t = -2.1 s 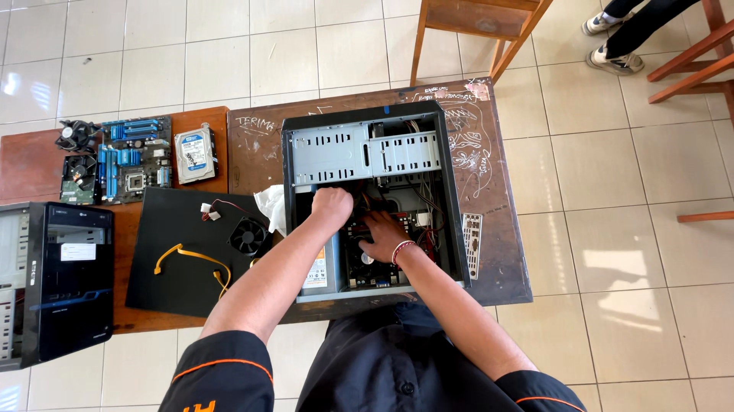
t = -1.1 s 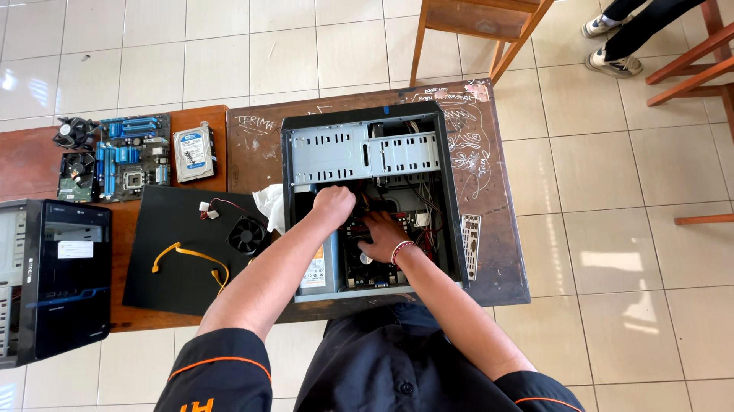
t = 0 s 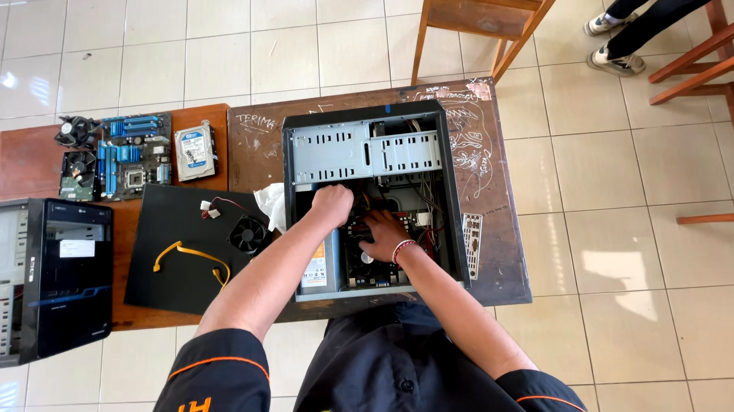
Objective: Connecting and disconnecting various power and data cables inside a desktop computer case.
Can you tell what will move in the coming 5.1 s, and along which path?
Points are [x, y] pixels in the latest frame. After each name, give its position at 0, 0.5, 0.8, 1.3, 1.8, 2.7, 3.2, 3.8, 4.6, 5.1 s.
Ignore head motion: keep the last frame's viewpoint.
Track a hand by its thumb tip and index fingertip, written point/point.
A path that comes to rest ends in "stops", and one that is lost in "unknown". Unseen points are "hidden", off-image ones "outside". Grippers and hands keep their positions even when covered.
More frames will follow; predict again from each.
left hand: [340, 207]/[339, 213] [336, 209]/[334, 212] [337, 208]/[337, 211] [337, 207]/[338, 210] [335, 210]/[335, 212] [338, 208]/[338, 211] [336, 212]/[336, 214] [337, 208]/[337, 213] [339, 202]/[338, 208] [331, 191]/[328, 201]
right hand: [362, 245]/[361, 223] [362, 245]/[362, 224] [361, 246]/[361, 225] [361, 246]/[362, 225] [362, 246]/[361, 226] [361, 247]/[361, 226] [362, 247]/[362, 227] [362, 248]/[363, 227] [362, 248]/[361, 228] [356, 227]/[354, 217]

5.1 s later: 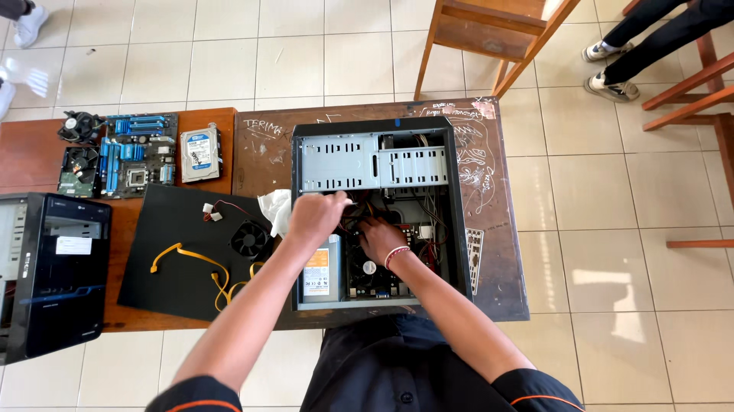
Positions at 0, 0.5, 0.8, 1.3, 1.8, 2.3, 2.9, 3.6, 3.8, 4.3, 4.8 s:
thin silver screwdriver: [345, 201] [317, 210] [319, 212] [320, 210] [321, 210] [320, 211] [322, 211] hidden hidden hidden hidden
left hand: [340, 200]/[335, 209] [304, 217]/[308, 216] [308, 217]/[309, 214] [309, 215]/[311, 213] [309, 216]/[311, 214] [310, 217]/[310, 215] [312, 217]/[312, 214] [338, 218]/[338, 221] [340, 212]/[338, 220] stops
right hand: [359, 236]/[358, 226] [363, 228]/[365, 233] [363, 229]/[364, 233] [360, 231]/[353, 218] [363, 225]/[365, 232] [360, 226]/[360, 228] [361, 229]/[363, 226] [382, 242]/[394, 223] stops

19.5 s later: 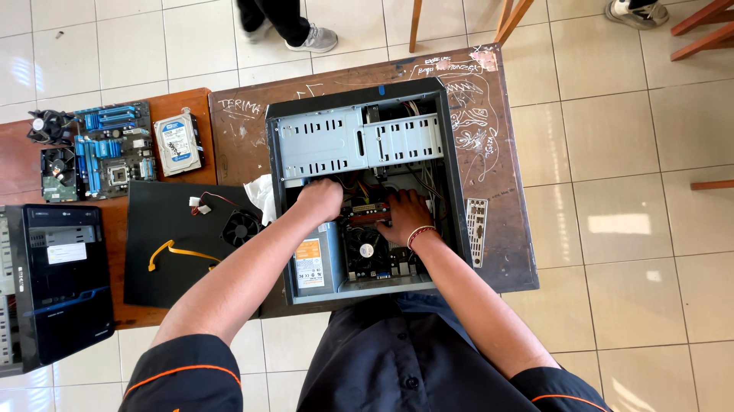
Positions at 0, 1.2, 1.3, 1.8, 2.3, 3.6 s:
thin silver screwdriver: hidden hidden hidden hidden [333, 185] [297, 216]
left hand: [331, 207]/[329, 208] [329, 202]/[328, 205] [330, 203]/[330, 205] [334, 204]/[332, 205] [325, 191]/[325, 189] [299, 218]/[293, 212]
right hand: [378, 225]/[390, 202] [377, 226]/[389, 204] [377, 226]/[390, 204] [377, 226]/[390, 204] [373, 216]/[382, 199] [353, 212]/[355, 215]

